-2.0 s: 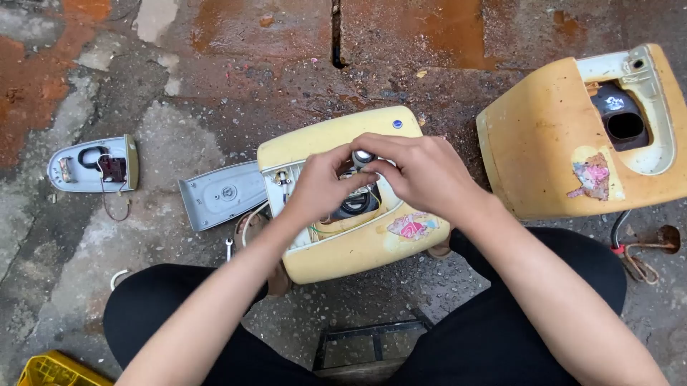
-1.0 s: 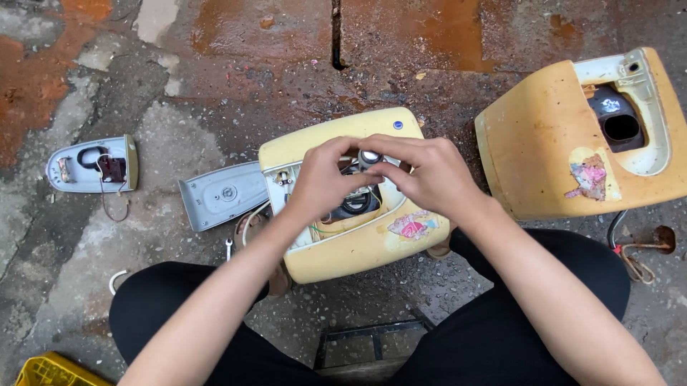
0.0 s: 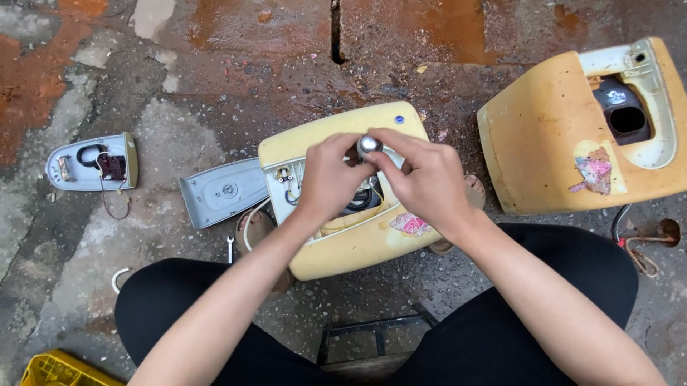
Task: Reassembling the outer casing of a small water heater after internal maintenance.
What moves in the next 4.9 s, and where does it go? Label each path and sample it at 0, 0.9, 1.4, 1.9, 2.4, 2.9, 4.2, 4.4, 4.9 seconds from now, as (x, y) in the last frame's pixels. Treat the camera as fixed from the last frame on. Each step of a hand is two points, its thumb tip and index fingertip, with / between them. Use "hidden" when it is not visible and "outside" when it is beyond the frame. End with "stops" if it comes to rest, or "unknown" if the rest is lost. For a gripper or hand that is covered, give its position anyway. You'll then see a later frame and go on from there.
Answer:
screwdriver with a chrome end cap: (368, 146) (374, 157) (367, 152) (365, 157) (370, 162) (374, 155) (372, 157) (374, 156) (370, 165)
left hand: (380, 166)/(371, 144) (375, 180)/(380, 158) (375, 179)/(372, 130) (373, 176)/(373, 153) (375, 187)/(377, 166) (377, 177)/(373, 168) (370, 183)/(379, 159) (390, 171)/(373, 147) (361, 184)/(372, 156)
right hand: (376, 155)/(368, 132) (373, 171)/(360, 140) (381, 159)/(354, 137) (364, 169)/(363, 144) (380, 169)/(358, 147) (371, 166)/(369, 140) (387, 163)/(364, 143) (384, 166)/(367, 145) (374, 175)/(355, 150)

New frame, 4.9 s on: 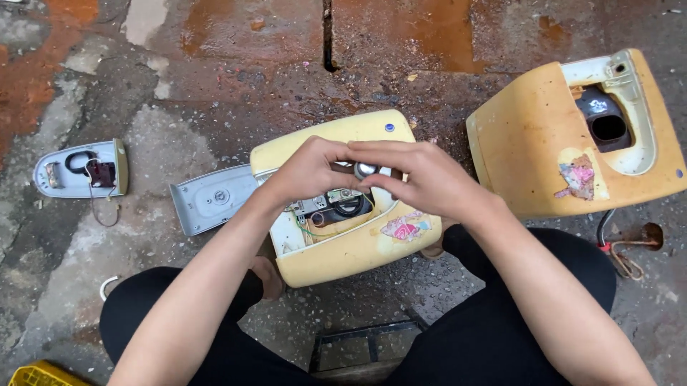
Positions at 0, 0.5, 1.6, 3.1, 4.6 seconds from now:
left hand: (358, 188)/(368, 160) (382, 179)/(366, 163) (368, 181)/(370, 160) (371, 187)/(372, 166) (364, 182)/(370, 121)
right hand: (370, 179)/(351, 155) (378, 174)/(360, 149) (360, 173)/(360, 152) (368, 180)/(369, 155) (380, 170)/(354, 152)

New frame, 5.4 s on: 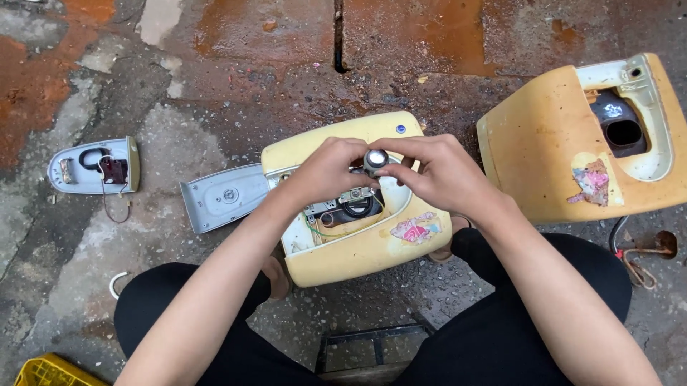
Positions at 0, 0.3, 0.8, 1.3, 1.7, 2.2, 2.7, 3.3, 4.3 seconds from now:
screwdriver with a chrome end cap: (376, 160) (375, 153) (387, 162) (380, 153) (388, 147) (375, 161) (381, 163) (375, 155) (373, 158)
left hand: (372, 188)/(377, 168) (385, 175)/(376, 155) (381, 190)/(386, 172) (386, 176)/(381, 153) (376, 187)/(377, 146) (369, 183)/(379, 149) (384, 188)/(383, 147) (375, 174)/(376, 157) (376, 182)/(374, 148)
right hand: (387, 171)/(374, 141) (380, 163)/(376, 137) (390, 174)/(373, 145) (374, 167)/(389, 142) (374, 157)/(388, 137) (375, 174)/(359, 149) (373, 170)/(371, 144) (375, 168)/(365, 143) (356, 165)/(382, 149)

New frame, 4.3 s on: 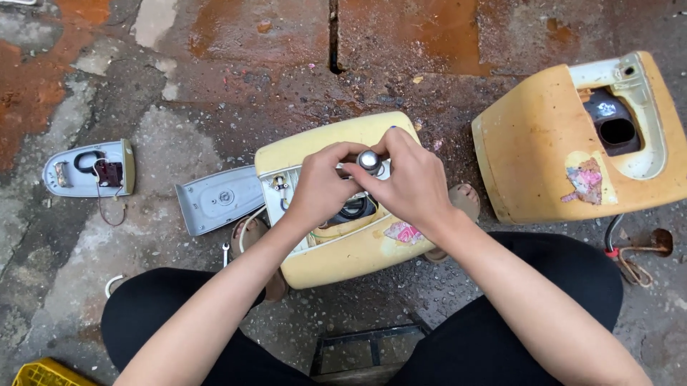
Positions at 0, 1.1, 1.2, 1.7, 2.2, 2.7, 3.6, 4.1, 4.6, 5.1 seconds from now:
screwdriver with a chrome end cap: (368, 161) (370, 163) (369, 161) (369, 156) (373, 163) (371, 161) (375, 166) (364, 165) (376, 163) (358, 172)
left hand: (372, 184)/(369, 150) (379, 188)/(373, 148) (377, 186)/(375, 147) (374, 182)/(372, 146) (375, 190)/(377, 146) (375, 190)/(376, 135) (377, 192)/(374, 135) (377, 188)/(371, 130) (379, 186)/(380, 158) (368, 193)/(366, 168)
right hand: (351, 168)/(376, 152) (355, 175)/(380, 155) (354, 176)/(377, 152) (362, 170)/(375, 142) (357, 168)/(365, 148) (368, 172)/(357, 152) (371, 172)/(363, 148) (372, 178)/(358, 151) (383, 172)/(373, 144) (346, 184)/(348, 159)

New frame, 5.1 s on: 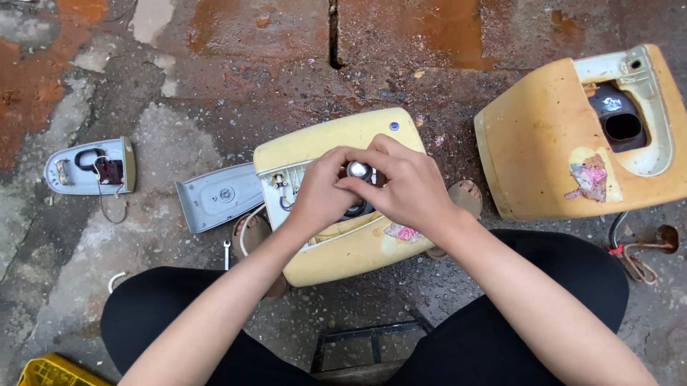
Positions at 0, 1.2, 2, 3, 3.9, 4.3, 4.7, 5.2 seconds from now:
screwdriver with a chrome end cap: (357, 169) (369, 161) (367, 160) (367, 160) hidden hidden hidden hidden
left hand: (368, 190)/(366, 164) (375, 187)/(374, 154) (375, 191)/(378, 150) (363, 185)/(369, 136) (347, 188)/(337, 185) (347, 194)/(342, 201) (338, 181)/(324, 191) (334, 181)/(322, 180)
right hand: (345, 182)/(346, 156) (353, 162)/(374, 153) (354, 171)/(378, 155) (366, 168)/(362, 150) (417, 122)/(412, 115) (458, 99)/(450, 89) (437, 104)/(435, 97) (443, 101)/(436, 94)

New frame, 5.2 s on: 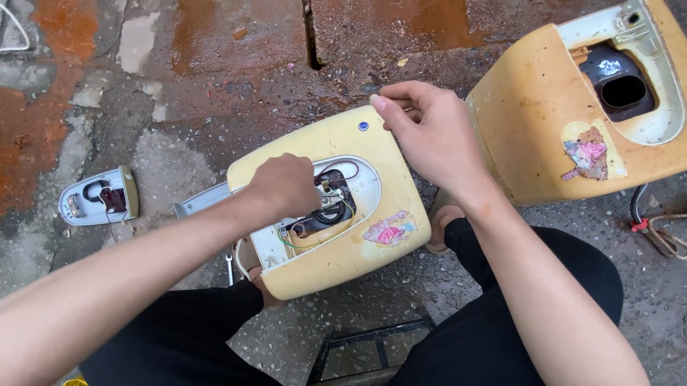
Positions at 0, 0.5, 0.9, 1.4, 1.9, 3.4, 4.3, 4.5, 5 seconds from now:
screwdriver with a chrome end cap: hidden hidden (305, 199) (309, 192) (313, 184) (305, 194) hidden hidden (285, 205)
left hand: (308, 194)/(298, 194) (304, 214)/(289, 207) (310, 213)/(296, 202) (322, 219)/(295, 230) (321, 190)/(308, 177) (334, 200)/(316, 175) (378, 184)/(337, 201) (370, 193)/(326, 213) (303, 148)/(290, 201)
right hand: (386, 104)/(384, 95) (393, 100)/(392, 92) (378, 105)/(376, 98) (389, 95)/(388, 88) (377, 99)/(383, 90) (324, 205)/(308, 196) (367, 189)/(360, 167) (369, 181)/(359, 166) (359, 196)/(356, 189)

